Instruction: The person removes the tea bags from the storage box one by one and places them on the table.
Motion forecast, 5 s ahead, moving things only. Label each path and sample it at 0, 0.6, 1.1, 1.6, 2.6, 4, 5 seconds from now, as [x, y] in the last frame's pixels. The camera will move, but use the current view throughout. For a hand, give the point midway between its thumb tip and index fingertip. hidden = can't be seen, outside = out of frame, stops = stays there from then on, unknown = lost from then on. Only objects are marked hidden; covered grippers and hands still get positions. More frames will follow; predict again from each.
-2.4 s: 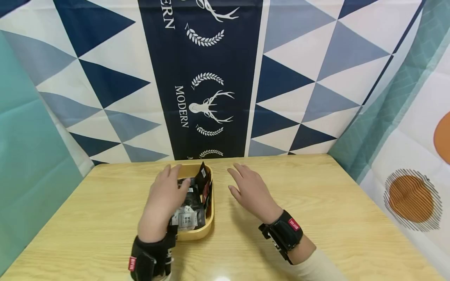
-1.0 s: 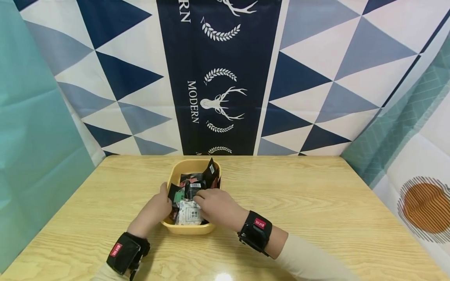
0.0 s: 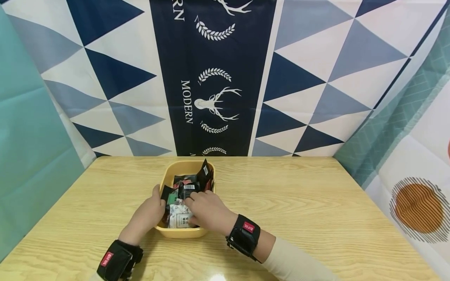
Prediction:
white and black tea bag: [181, 216] [187, 214] [209, 172] [237, 154] hidden [236, 168] [236, 168]
right hand: [194, 214] [197, 208] [219, 173] [248, 154] unknown

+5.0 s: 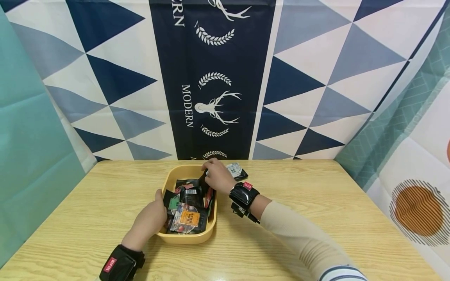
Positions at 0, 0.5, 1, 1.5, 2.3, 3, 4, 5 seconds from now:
black tea bag with barcode: [205, 179] [204, 181] [204, 181] [206, 174] [225, 164] [249, 162] [259, 171] [259, 173]
right hand: [211, 174] [207, 179] [209, 178] [216, 169] [236, 156] [260, 158] [271, 166] [269, 174]

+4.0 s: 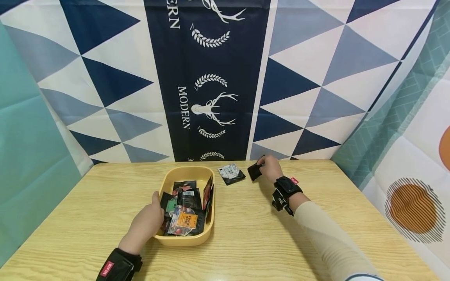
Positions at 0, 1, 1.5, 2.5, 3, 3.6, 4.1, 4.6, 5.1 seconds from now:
red and black tea bag: [207, 193] [207, 193] [207, 193] [207, 193] [206, 200] [205, 208] [195, 206] [193, 205] [190, 208]
right hand: [268, 167] [266, 174] [258, 172] [212, 177] [207, 182] [200, 192] [198, 196] [194, 199] [189, 203]

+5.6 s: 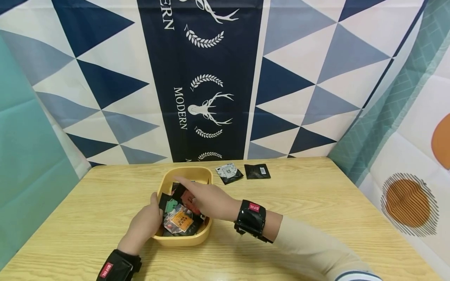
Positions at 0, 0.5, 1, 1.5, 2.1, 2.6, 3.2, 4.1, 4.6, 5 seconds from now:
red and black tea bag: [188, 198] [203, 178] [231, 162] [254, 152] [280, 159] [284, 168] [281, 170] stops
right hand: [191, 189] [211, 165] [240, 155] [265, 144] [293, 150] [295, 158] [290, 175] [290, 173] [272, 163] [236, 173]

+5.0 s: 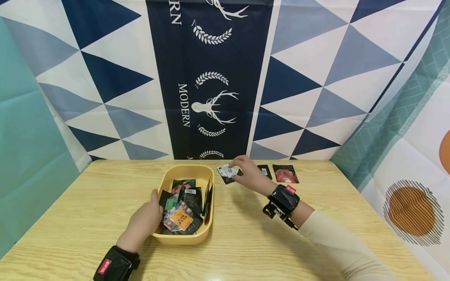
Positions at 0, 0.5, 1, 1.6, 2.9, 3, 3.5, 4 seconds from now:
green and black tea bag: [209, 201] [209, 201] [207, 202] [208, 201] [211, 188] [213, 185] [233, 178] [255, 171]
right hand: [238, 173] [220, 195] [218, 199] [218, 199] [226, 184] [228, 182] [248, 175] [268, 170]

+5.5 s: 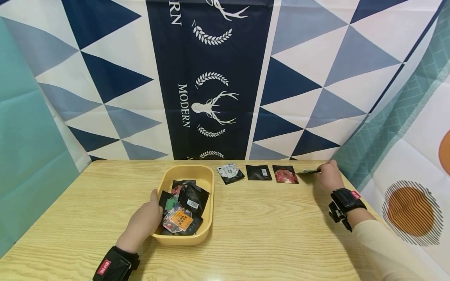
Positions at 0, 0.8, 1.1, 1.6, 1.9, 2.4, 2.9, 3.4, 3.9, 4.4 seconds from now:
black tea bag with barcode: [195, 200] [195, 200] [195, 200] [195, 200] [195, 200] [195, 200] [195, 200] [191, 198] [187, 198] [186, 198]
right hand: [327, 173] [328, 186] [328, 186] [313, 179] [288, 177] [254, 180] [217, 196] [200, 209] [192, 204] [191, 201]

